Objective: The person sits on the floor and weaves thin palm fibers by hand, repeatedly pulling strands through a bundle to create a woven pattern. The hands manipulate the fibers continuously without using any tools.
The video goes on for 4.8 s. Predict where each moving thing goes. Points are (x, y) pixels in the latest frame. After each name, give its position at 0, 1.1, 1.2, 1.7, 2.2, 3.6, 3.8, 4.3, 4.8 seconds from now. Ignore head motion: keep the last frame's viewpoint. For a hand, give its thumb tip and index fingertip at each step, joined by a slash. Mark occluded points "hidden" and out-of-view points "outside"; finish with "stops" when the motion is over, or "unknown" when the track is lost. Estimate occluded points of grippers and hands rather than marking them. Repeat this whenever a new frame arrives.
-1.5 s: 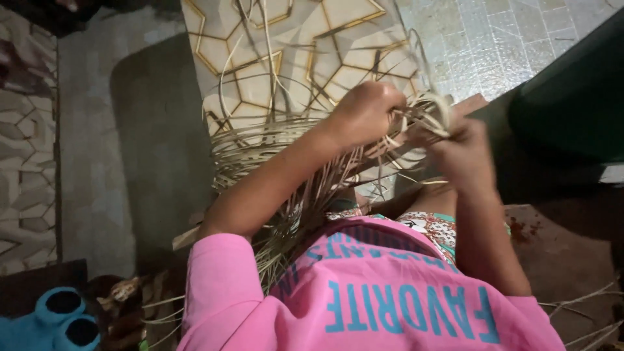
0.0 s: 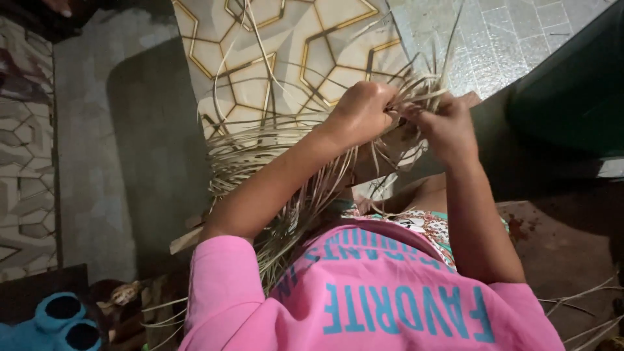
left hand: (396, 110)/(385, 114) (396, 116)/(401, 116) (387, 104)/(404, 107) (402, 99)/(401, 99) outside (355, 107)/(356, 110) (355, 108)/(353, 110) (318, 84)/(329, 77) (401, 103)/(397, 108)
right hand: (405, 109)/(406, 111) (446, 102)/(445, 101) (468, 109)/(485, 91) (392, 159)/(405, 139) (486, 226)/(465, 231) (390, 116)/(394, 113) (389, 114)/(393, 114) (394, 118)/(398, 116) (401, 118)/(396, 118)

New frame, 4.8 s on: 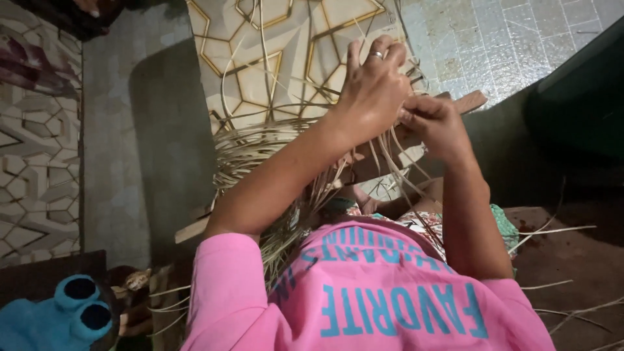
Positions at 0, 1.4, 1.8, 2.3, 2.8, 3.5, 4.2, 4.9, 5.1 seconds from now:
woven palm fiber bundle: (327, 154) (328, 158) (328, 158) (326, 145) (320, 142) (325, 147) (328, 150) (327, 148) (323, 139)
left hand: (398, 100)/(394, 105) (390, 78)/(385, 98) (401, 82)/(392, 97) (379, 76)/(373, 79) unknown
right hand: (399, 116)/(394, 115) (392, 112)/(396, 109) (396, 109)/(403, 118) (396, 99)/(406, 116) (394, 100)/(396, 104) (397, 105)/(398, 105) (390, 117)/(392, 119) (437, 79)/(428, 77) (392, 101)/(391, 101)

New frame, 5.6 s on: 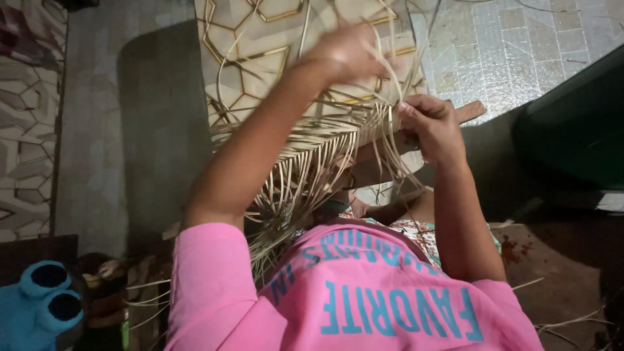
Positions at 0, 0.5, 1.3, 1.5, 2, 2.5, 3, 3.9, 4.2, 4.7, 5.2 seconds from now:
woven palm fiber bundle: (324, 142) (325, 154) (323, 147) (324, 147) (320, 155) stops
left hand: (397, 59)/(368, 71) (399, 72)/(408, 68) (379, 106)/(375, 112) (378, 114)/(376, 115) (378, 111)/(375, 111) (379, 113)/(377, 118) (376, 113)/(378, 118) (362, 106)/(367, 114) (391, 116)/(381, 123) (387, 114)/(385, 111) (386, 116)/(385, 111)
right hand: (401, 108)/(401, 110) (398, 108)/(401, 110) (398, 110)/(402, 109) (397, 109)/(401, 110) (386, 105)/(387, 104) (386, 138)/(387, 131) (390, 142)/(391, 130) (381, 131)/(391, 137) (384, 131)/(390, 135) (384, 131)/(389, 134) (430, 98)/(438, 95)

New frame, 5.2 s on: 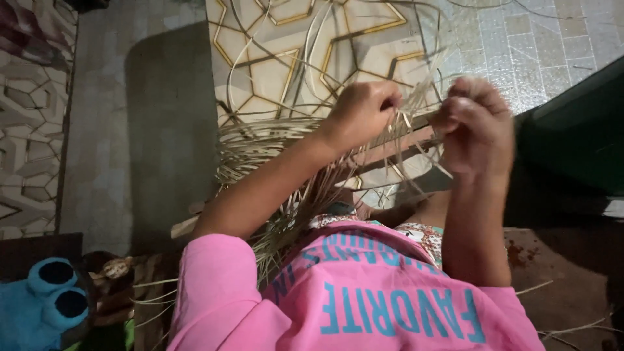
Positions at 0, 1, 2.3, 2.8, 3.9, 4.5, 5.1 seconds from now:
left hand: (396, 118)/(396, 113) (399, 117)/(400, 117) (401, 116)/(399, 123) (403, 114)/(393, 118) (402, 114)/(400, 120) (410, 116)/(406, 123) (409, 112)/(415, 113)
right hand: (442, 99)/(450, 97) (411, 124)/(412, 143) (400, 150)/(408, 142) (401, 137)/(405, 133) (404, 144)/(414, 142) (409, 127)/(416, 139) (464, 108)/(470, 109)

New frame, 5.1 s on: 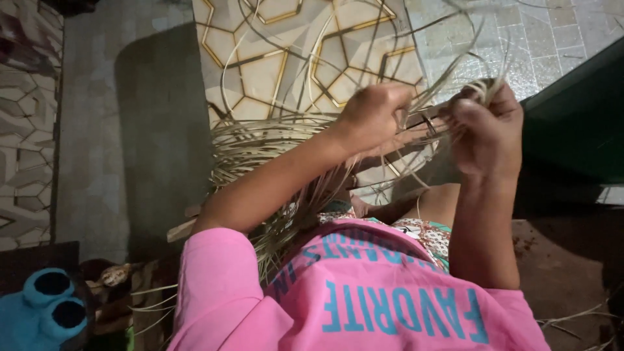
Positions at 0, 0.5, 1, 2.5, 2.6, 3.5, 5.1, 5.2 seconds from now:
left hand: (400, 110)/(406, 110) (407, 115)/(405, 111) (402, 114)/(403, 117) (386, 9)/(387, 6) (388, 54)/(386, 53) (375, 90)/(377, 94) (405, 105)/(402, 99) (416, 97)/(425, 106)
right hand: (453, 104)/(460, 105) (419, 110)/(423, 110) (435, 148)/(450, 143) (440, 207)/(432, 223) (443, 147)/(436, 136) (402, 117)/(404, 119) (405, 118)/(406, 115) (406, 119)/(410, 118)

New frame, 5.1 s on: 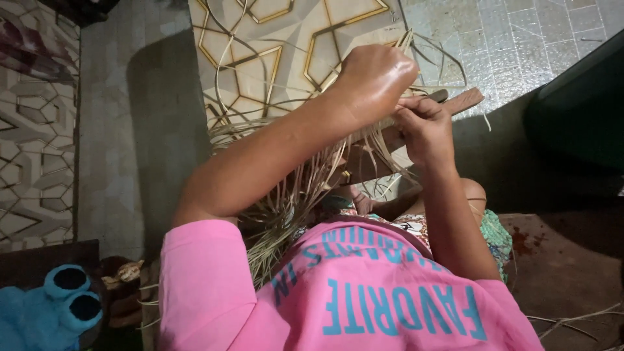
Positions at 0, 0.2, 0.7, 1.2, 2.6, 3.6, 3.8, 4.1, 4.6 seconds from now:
woven palm fiber bundle: (324, 150) (323, 150) (317, 142) (314, 139) (318, 146) (318, 142) stops
left hand: (395, 96)/(391, 89) (404, 86)/(413, 96) (383, 65)/(368, 77) (343, 35)/(349, 0) (386, 110)/(380, 106) (373, 84)/(366, 85) (367, 94)/(361, 99) (365, 90)/(367, 95) (370, 101)/(372, 104)
right hand: (395, 109)/(396, 105) (394, 110)/(398, 109) (394, 103)/(397, 108) (393, 102)/(395, 109) (434, 55)/(428, 63) (389, 97)/(391, 104) (390, 99)/(391, 102) (390, 101)/(392, 105) (392, 101)/(396, 109)

